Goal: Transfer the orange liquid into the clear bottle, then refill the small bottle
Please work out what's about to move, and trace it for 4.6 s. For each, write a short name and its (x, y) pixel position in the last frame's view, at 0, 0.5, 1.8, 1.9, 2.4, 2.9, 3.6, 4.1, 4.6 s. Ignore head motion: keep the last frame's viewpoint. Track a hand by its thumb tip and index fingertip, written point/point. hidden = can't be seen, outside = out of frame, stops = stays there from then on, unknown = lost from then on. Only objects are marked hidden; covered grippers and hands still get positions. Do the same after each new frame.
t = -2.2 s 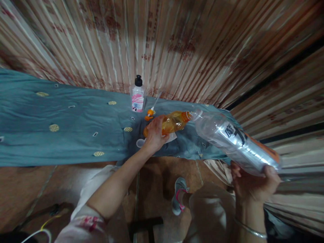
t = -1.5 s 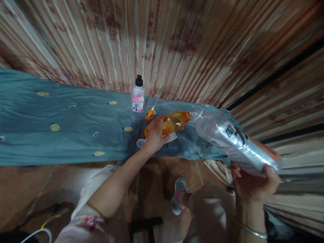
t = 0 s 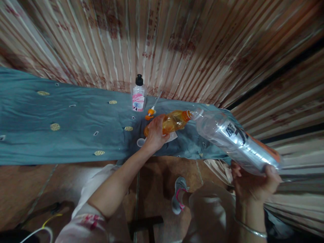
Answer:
right hand: (264, 167)/(257, 155) (264, 167)/(258, 154) (266, 167)/(258, 153) (266, 166)/(258, 152) (266, 167)/(256, 154) (267, 170)/(258, 156) (266, 168)/(261, 151) (267, 168)/(265, 151) (267, 168)/(265, 151)

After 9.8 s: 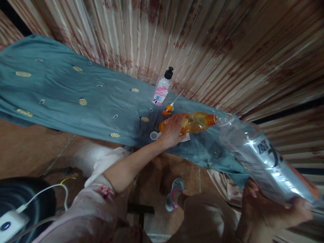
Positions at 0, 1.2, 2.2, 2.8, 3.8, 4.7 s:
right hand: (303, 205)/(285, 179) (311, 203)/(297, 181) (308, 201)/(294, 180) (306, 205)/(289, 178) (302, 205)/(292, 176) (304, 205)/(284, 173)

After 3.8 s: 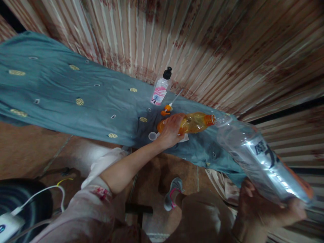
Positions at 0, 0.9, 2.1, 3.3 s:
right hand: (296, 205)/(288, 176) (298, 206)/(280, 174) (299, 208)/(285, 175) (300, 209)/(283, 176)

